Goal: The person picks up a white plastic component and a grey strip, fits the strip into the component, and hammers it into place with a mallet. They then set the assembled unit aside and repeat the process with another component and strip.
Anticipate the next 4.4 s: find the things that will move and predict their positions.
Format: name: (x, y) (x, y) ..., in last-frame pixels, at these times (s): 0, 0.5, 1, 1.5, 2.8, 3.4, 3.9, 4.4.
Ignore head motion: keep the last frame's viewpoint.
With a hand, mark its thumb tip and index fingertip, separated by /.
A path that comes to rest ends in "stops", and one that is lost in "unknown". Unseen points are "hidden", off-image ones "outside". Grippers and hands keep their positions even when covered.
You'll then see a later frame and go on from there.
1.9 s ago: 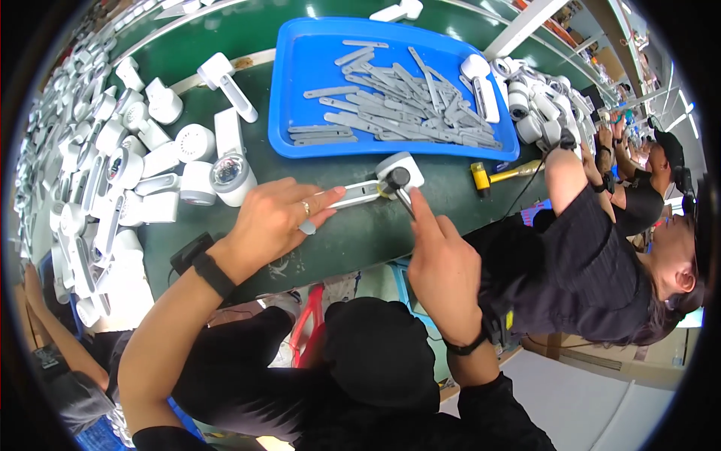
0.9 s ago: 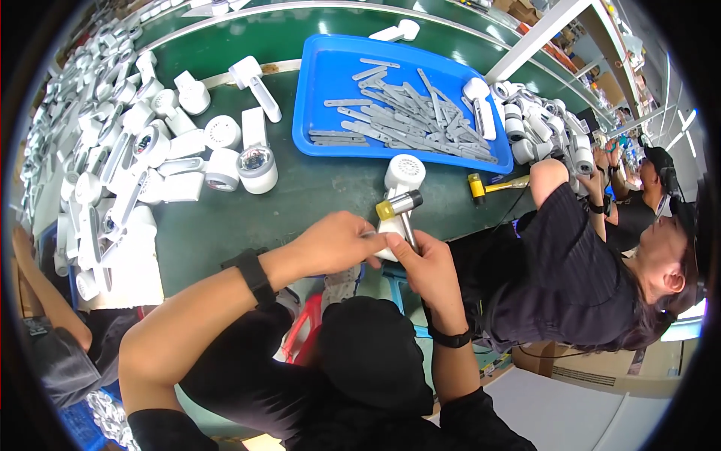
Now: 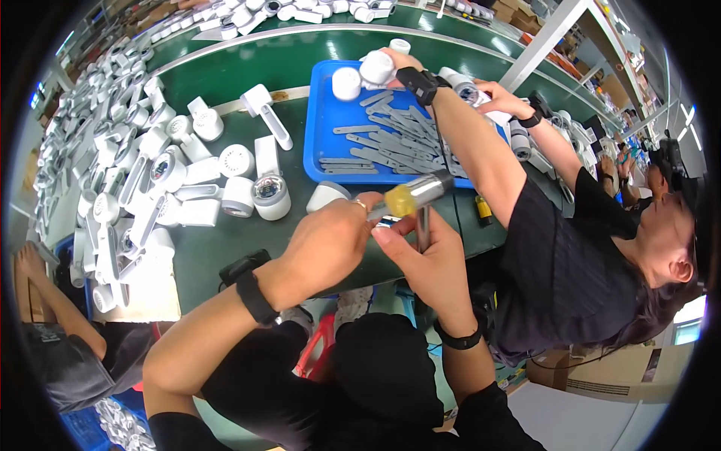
mallet with yellow and black head: (422, 216) (443, 209) (432, 219) (416, 213) (420, 210) (450, 232) (439, 238) (432, 243)
white handheld fan body: (347, 206) (355, 214) (350, 213) (348, 218) (355, 216) (359, 215) (355, 221) (363, 221)
grey plastic strip: (377, 212) (393, 215) (378, 214) (374, 223) (380, 224) (385, 223) (382, 231) (343, 223)
left hand: (368, 226)/(374, 213) (346, 201)/(350, 188) (361, 224)/(363, 203) (345, 227)/(353, 197) (365, 229)/(382, 219) (365, 231)/(382, 220) (360, 237)/(376, 232) (327, 244)/(345, 231)
right hand: (378, 230)/(385, 218) (409, 231)/(407, 228) (405, 227)/(401, 216) (399, 227)/(391, 220) (401, 218)/(390, 223) (447, 250)/(448, 234) (444, 253)/(444, 239) (437, 260)/(434, 244)

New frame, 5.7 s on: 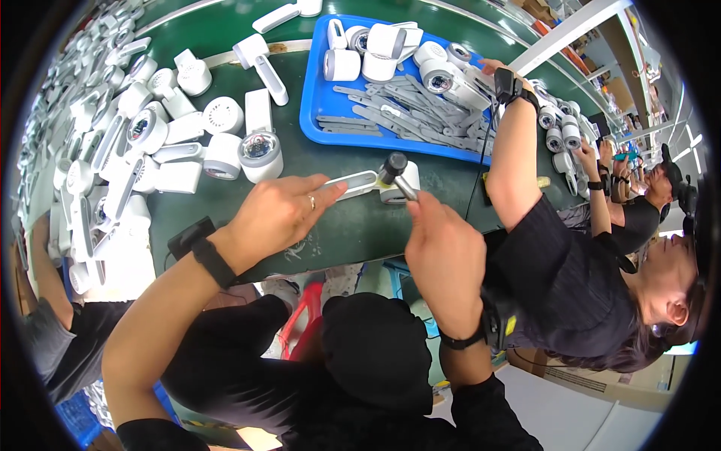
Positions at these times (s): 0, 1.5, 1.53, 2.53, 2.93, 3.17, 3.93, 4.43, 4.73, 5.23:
mallet with yellow and black head: (402, 184) (353, 181) (347, 188) (443, 164) (439, 157) (433, 157) (440, 183) (421, 177) (427, 167) (419, 183)
white handheld fan body: (372, 184) (370, 184) (371, 184) (369, 181) (321, 143) (159, 113) hidden hidden hidden hidden
grey plastic strip: (350, 183) (344, 185) (346, 185) (342, 178) (284, 143) hidden hidden hidden hidden hidden
left hand: (321, 202)/(342, 186) (328, 207)/(303, 125) (329, 206)/(303, 125) (334, 200)/(331, 165) (275, 171)/(266, 151) (121, 165)/(125, 152) (77, 107)/(71, 111) (225, 139)/(230, 101) (311, 169)/(322, 139) (345, 79)/(322, 53)
right hand: (415, 207)/(422, 199) (367, 209)/(371, 195) (363, 208)/(366, 194) (444, 174)/(430, 186) (440, 167)/(427, 184) (435, 169)/(423, 186) (442, 194)/(431, 210) (417, 194)/(423, 207) (415, 180)/(421, 198) (408, 198)/(418, 212)

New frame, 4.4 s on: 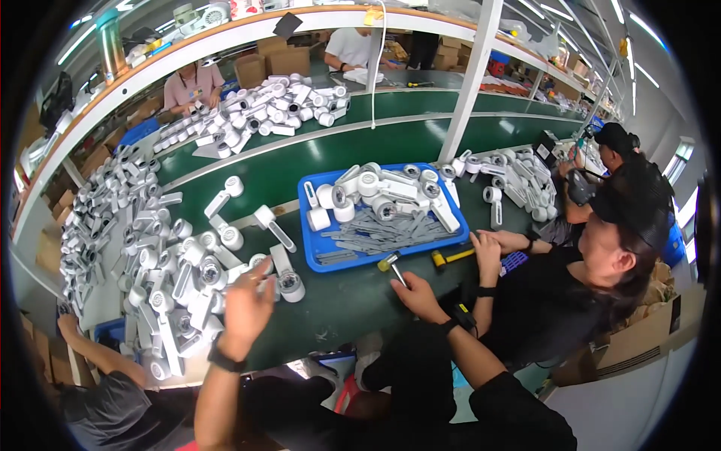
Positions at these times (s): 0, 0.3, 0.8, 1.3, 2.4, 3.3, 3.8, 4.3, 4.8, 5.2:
mallet with yellow and black head: (394, 271) (396, 263) (395, 275) (388, 280) (414, 282) (402, 243) (386, 258) (430, 252) (431, 261) (434, 262)
white handheld fan body: (315, 210) (315, 210) (319, 207) (306, 202) (337, 257) (337, 257) (337, 257) (346, 278) (352, 277) (351, 282)
grey plastic strip: hidden hidden hidden hidden hidden (376, 247) (367, 255) (400, 259) (404, 268) (408, 266)
left hand: (271, 278)/(269, 258) (321, 286)/(322, 268) (327, 225)/(308, 210) (310, 214)/(292, 211) (325, 250)/(327, 236) (364, 266)/(368, 254) (369, 256)/(368, 245) (345, 298)/(338, 280) (345, 306)/(350, 276) (338, 305)/(344, 279)
right hand: (394, 282)/(403, 290) (391, 274)/(400, 284) (390, 287)/(402, 294) (386, 293)/(397, 298) (402, 289)/(395, 289) (382, 250)/(377, 251) (378, 270)/(374, 271) (415, 262)/(412, 262) (416, 271)/(412, 271) (422, 269)/(416, 269)

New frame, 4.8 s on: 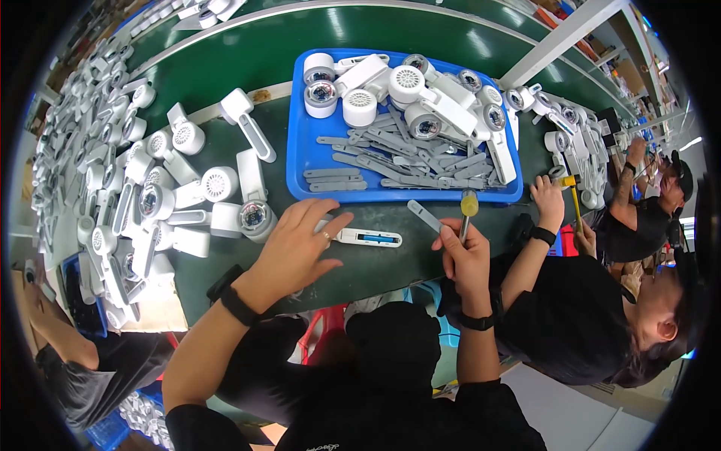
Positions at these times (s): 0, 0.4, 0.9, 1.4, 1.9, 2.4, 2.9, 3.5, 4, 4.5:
mallet with yellow and black head: (465, 221) (467, 221) (468, 220) (468, 221) (465, 221) (462, 220) (457, 212) (457, 211) (417, 239) (397, 239)
white handheld fan body: (349, 236) (346, 235) (349, 255) (346, 250) stops
grey plastic strip: (426, 218) (430, 213) (430, 215) (431, 215) (427, 215) (423, 216) (423, 209) (423, 208) (379, 239) (361, 247)
grey plastic strip: hidden hidden hidden hidden hidden hidden hidden hidden (325, 197) (334, 271)
left hand: (332, 257)/(346, 219) (322, 252)/(337, 219) (327, 245)/(321, 220) (312, 220)/(300, 208) (319, 165)/(327, 154) (301, 172)/(309, 164) (320, 170)/(319, 162) (322, 155)/(307, 151) (319, 194)/(315, 175) (346, 265)/(354, 236)

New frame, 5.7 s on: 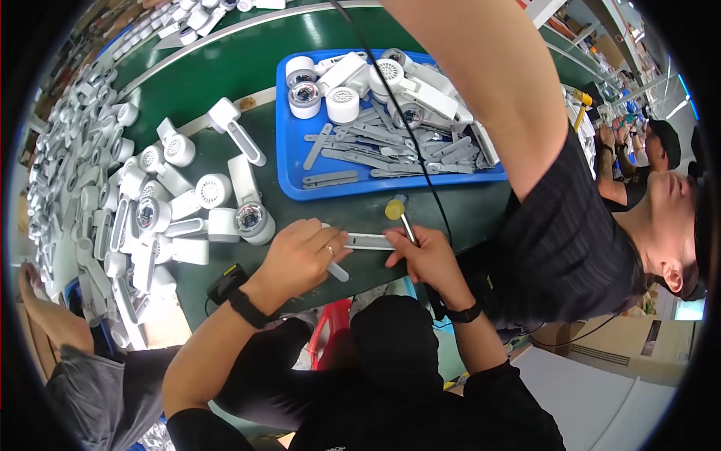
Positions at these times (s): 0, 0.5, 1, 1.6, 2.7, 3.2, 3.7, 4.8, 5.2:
mallet with yellow and black head: (406, 224) (403, 220) (414, 232) (393, 232) (391, 235) (360, 234) (398, 220) (360, 222) (402, 233)
white handheld fan body: (349, 240) (355, 237) (333, 229) (338, 227) (361, 221) (354, 221) (361, 218) (360, 217) (387, 230)
grey plastic strip: (367, 241) (372, 238) (354, 230) (359, 225) (343, 226) (331, 231) (345, 225) (336, 228) hidden
grey plastic strip: (337, 271) (350, 267) (328, 261) (329, 253) (315, 258) (315, 260) (319, 259) (315, 249) (359, 252)
left hand: (343, 253)/(344, 236) (340, 253)/(372, 237) (319, 248)/(349, 229) (325, 245)/(352, 226) (325, 248)/(327, 228) (325, 244)/(324, 227) (327, 245)/(333, 229) (328, 245)/(313, 208) (375, 258)/(365, 260)
right hand: (390, 235)/(386, 237) (391, 233)/(386, 233) (420, 252)/(422, 224) (409, 255)/(408, 230) (406, 260)/(406, 238) (381, 255)/(375, 237) (413, 247)/(413, 226) (373, 249)/(378, 234) (382, 259)/(382, 257)

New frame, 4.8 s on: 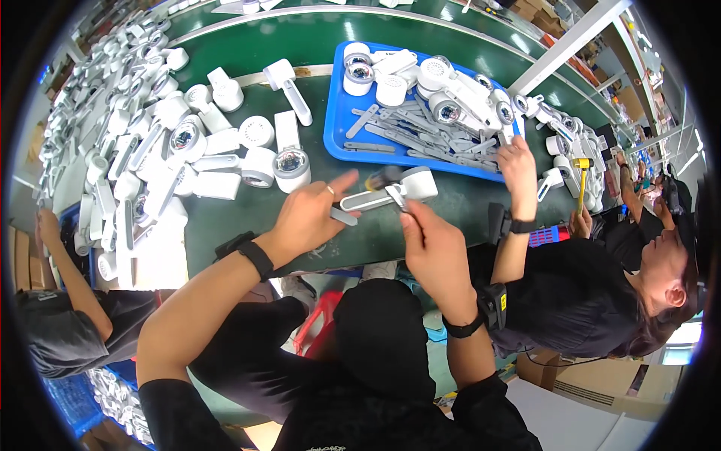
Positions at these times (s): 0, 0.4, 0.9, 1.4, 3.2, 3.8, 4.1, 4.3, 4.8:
mallet with yellow and black head: (394, 194) (428, 216) (407, 201) (435, 211) (423, 204) (430, 198) (434, 196) (434, 196) (455, 215)
white handheld fan body: (391, 194) (415, 211) (374, 198) (364, 184) (373, 199) stops
grey plastic strip: (342, 216) (384, 227) (326, 161) (398, 191) (394, 206) (396, 210) (396, 209) (395, 209) (406, 211)
left hand: (355, 216)/(349, 175) (401, 233)/(386, 239) (340, 131)/(375, 157) (406, 151)/(423, 161) (372, 209)/(382, 183) (372, 212)/(378, 197) (369, 212)/(379, 196) (369, 212)/(381, 192) (378, 217)/(401, 208)
right hand: (403, 220)/(408, 210) (406, 236)/(404, 239) (412, 218)/(416, 199) (408, 217)/(427, 227) (416, 216)/(416, 209) (416, 212)/(414, 214) (416, 206)/(406, 215) (416, 206)/(404, 214) (453, 234)/(451, 218)

